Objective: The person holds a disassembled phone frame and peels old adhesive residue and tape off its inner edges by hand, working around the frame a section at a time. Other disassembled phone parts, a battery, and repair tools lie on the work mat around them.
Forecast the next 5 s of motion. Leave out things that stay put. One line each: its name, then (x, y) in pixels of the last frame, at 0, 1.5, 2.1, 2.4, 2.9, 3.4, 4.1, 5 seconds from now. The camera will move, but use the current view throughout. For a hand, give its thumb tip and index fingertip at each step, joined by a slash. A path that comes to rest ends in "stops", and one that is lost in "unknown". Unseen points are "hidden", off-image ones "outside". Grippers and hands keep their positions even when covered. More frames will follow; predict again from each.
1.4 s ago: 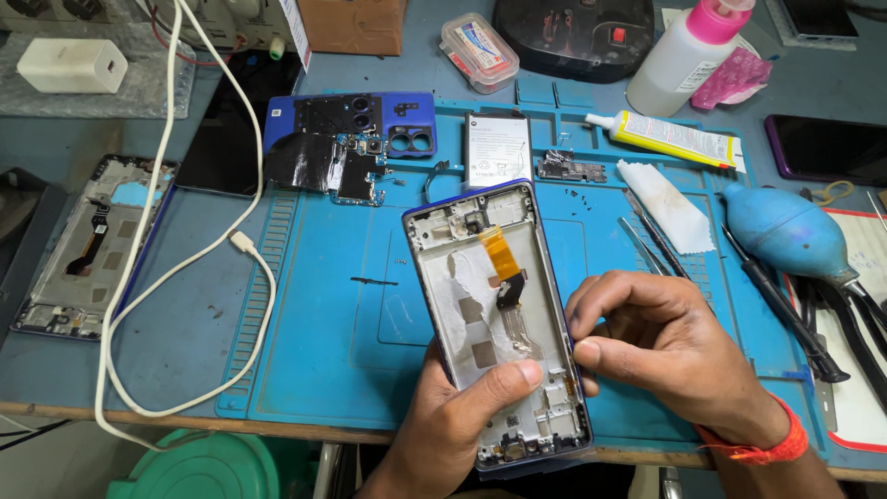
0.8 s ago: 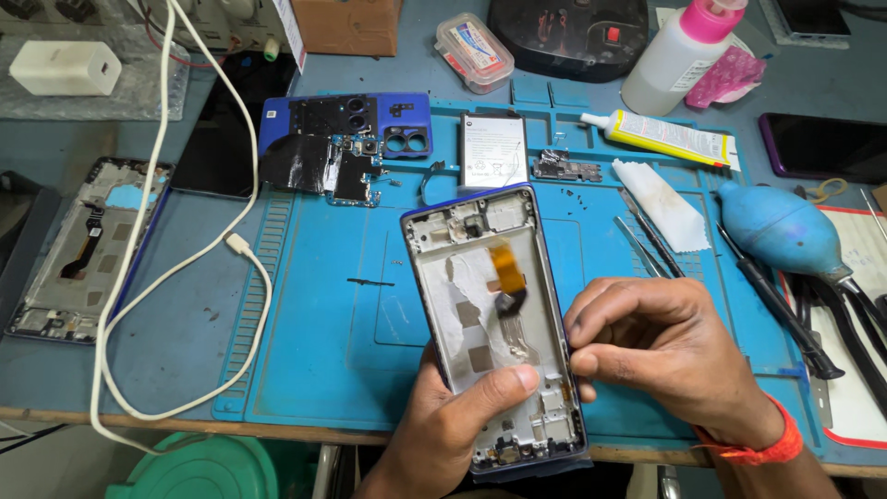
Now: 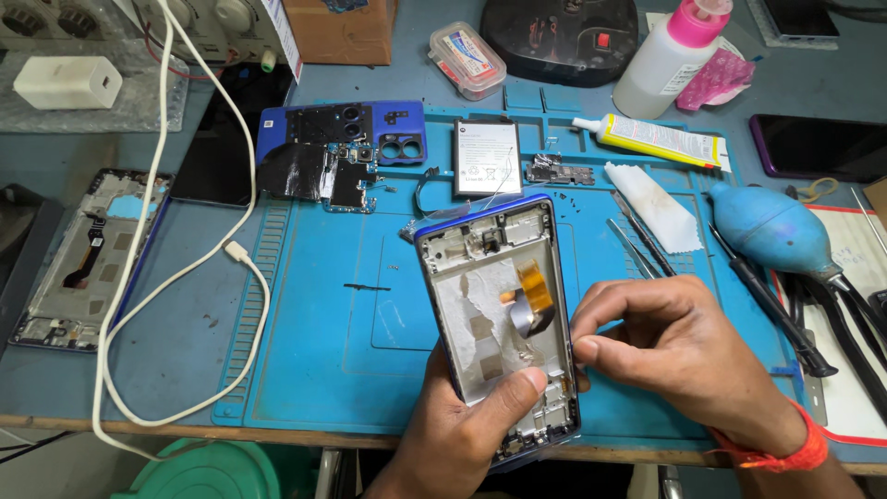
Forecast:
blue phone frame with orange flex cable: (500, 330) (472, 325) (468, 323) (471, 327) (481, 332) (488, 333) (492, 335) (505, 336)
left hand: (536, 376)/(537, 316) (509, 361)/(529, 324) (509, 351)/(527, 309) (512, 367)/(540, 322) (501, 373)/(489, 300) (504, 371)/(497, 299) (496, 358)/(541, 329) (521, 376)/(523, 314)
right hand: (587, 351)/(584, 352) (579, 333)/(593, 325) (577, 342)/(577, 332) (571, 332)/(577, 326) (569, 348)/(574, 363) (567, 341)/(569, 356) (569, 344)/(569, 359) (578, 350)/(578, 356)

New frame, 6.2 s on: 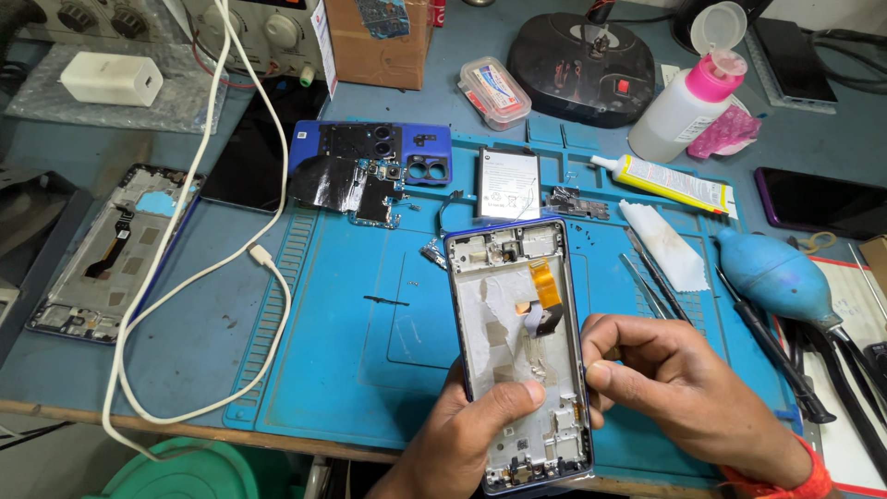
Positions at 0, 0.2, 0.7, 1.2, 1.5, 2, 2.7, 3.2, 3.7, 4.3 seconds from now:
left hand: (534, 390)/(564, 355) (529, 389)/(563, 350) (532, 389)/(569, 361) (534, 393)/(564, 354) (533, 396)/(571, 361) (538, 400)/(569, 365) (545, 395)/(572, 350) (538, 397)/(583, 352) (538, 389)/(554, 343) (540, 394)/(564, 348)

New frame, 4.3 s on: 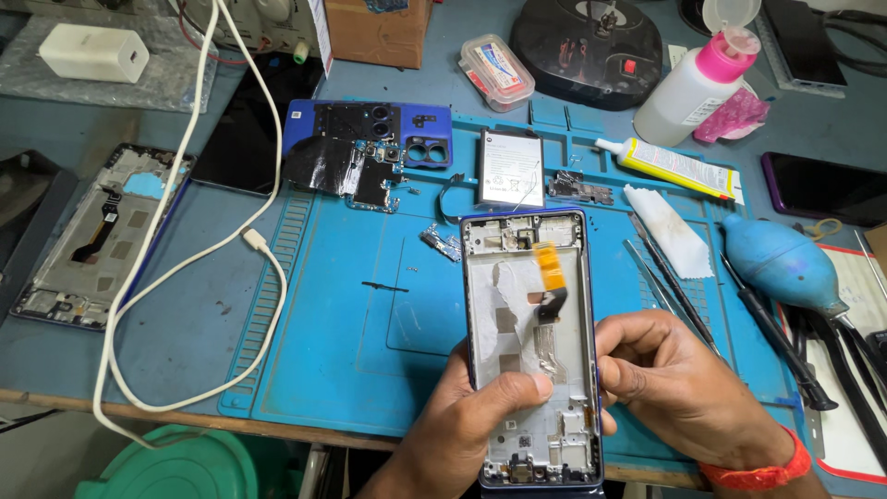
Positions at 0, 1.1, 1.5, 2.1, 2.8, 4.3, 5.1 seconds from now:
right hand: (606, 363)/(586, 371) (611, 365)/(593, 377) (612, 370)/(595, 381) (609, 375)/(587, 382) (606, 370)/(604, 371) (603, 376)/(603, 379) (605, 356)/(593, 362)

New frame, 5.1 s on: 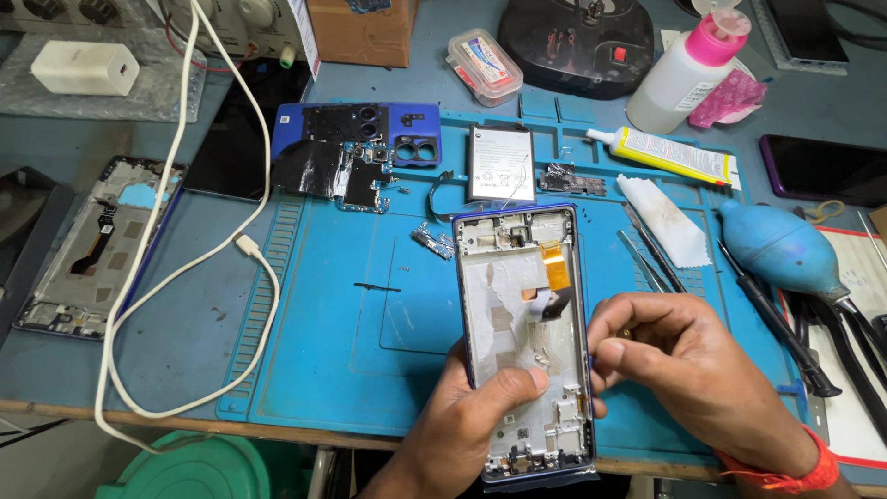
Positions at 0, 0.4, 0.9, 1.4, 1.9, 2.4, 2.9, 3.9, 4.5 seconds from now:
blue phone frame with orange flex cable: (524, 344) (521, 344) (517, 341) (494, 313) (494, 325) (482, 312) (481, 321) (492, 326) (502, 326)
tiny dark blue side button: (592, 360) (587, 358) (595, 345) (599, 328) (586, 337) (597, 329) (595, 327) (564, 350) (569, 349)
left hand: (537, 376)/(560, 327) (531, 377)/(568, 336) (528, 371)/(565, 329) (506, 346)/(536, 311) (509, 355)/(538, 316) (489, 348)/(535, 317) (487, 363)/(532, 316) (520, 366)/(508, 277) (526, 371)/(523, 284)
right hand: (605, 348)/(595, 355) (597, 361)/(596, 372) (609, 336)/(603, 344) (617, 335)/(604, 316) (597, 344)/(581, 331) (611, 344)/(605, 319) (610, 338)/(604, 318) (578, 360)/(572, 346) (585, 362)/(578, 346)

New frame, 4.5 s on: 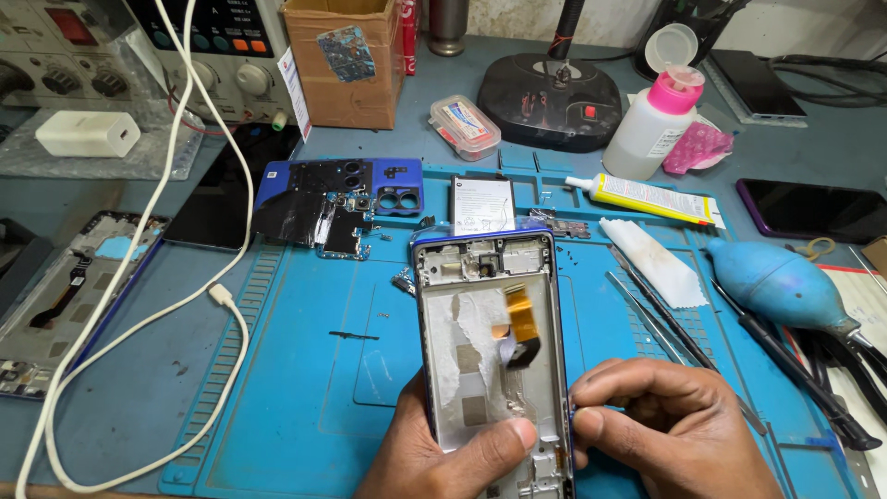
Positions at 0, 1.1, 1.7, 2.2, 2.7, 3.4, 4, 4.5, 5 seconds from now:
blue phone frame with orange flex cable: (495, 380) (502, 382) (498, 379) (507, 383) (519, 381) (533, 380) (499, 370) (492, 384) (472, 403)
tiny dark blue side button: (572, 408) (579, 409) (580, 414) (586, 419) (603, 418) (612, 411) (608, 422) (613, 440) (618, 460)
left hand: (523, 429)/(516, 334) (527, 427)/(516, 334) (527, 431)/(518, 340) (528, 435)/(521, 342) (541, 441)/(533, 335) (553, 438)/(546, 338) (514, 436)/(516, 312) (520, 461)/(509, 331) (548, 469)/(522, 345)
right hand: (591, 423)/(581, 404) (596, 422)/(594, 403) (598, 430)/(587, 410) (600, 428)/(598, 419) (617, 425)/(614, 412) (623, 425)/(627, 398) (618, 430)/(620, 407) (647, 496)/(631, 450) outside

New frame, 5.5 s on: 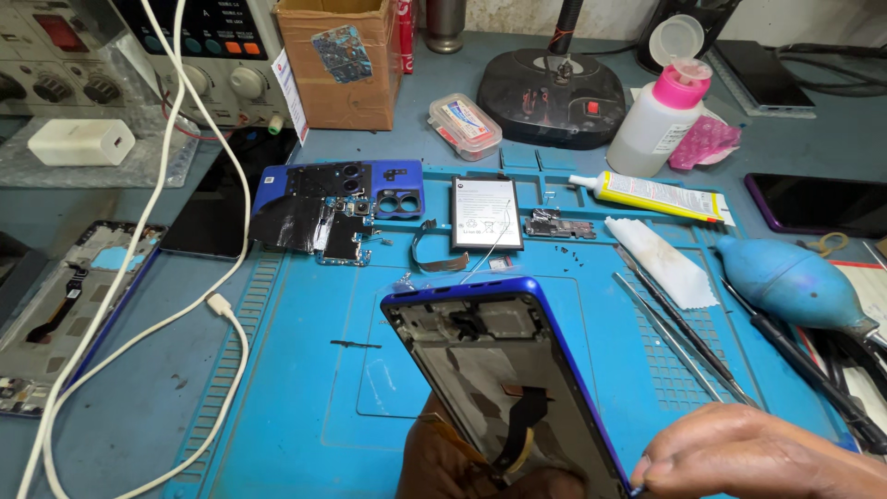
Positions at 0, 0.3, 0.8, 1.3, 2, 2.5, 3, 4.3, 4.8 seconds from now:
blue phone frame with orange flex cable: (510, 416) (513, 405) (518, 394) (525, 393) (542, 401) (523, 383) (513, 369) (526, 385) (536, 395)
tiny dark blue side button: (636, 489) (631, 454) (626, 431) (629, 429) hidden hidden hidden hidden hidden
left hand: (566, 474)/(520, 358) (565, 464)/(521, 346) (566, 445)/(522, 336) (568, 447)/(525, 334) (574, 454)/(538, 334) (562, 433)/(520, 319) (558, 422)/(513, 320) (566, 433)/(527, 323) (569, 438)/(538, 335)
right hand: outside/(672, 470) (666, 491)/(657, 438) (652, 446)/(650, 418) (665, 451)/(648, 418) (661, 451)/(657, 428) (643, 445)/(631, 414) (641, 438)/(622, 397) (642, 442)/(641, 411) (633, 422)/(644, 408)

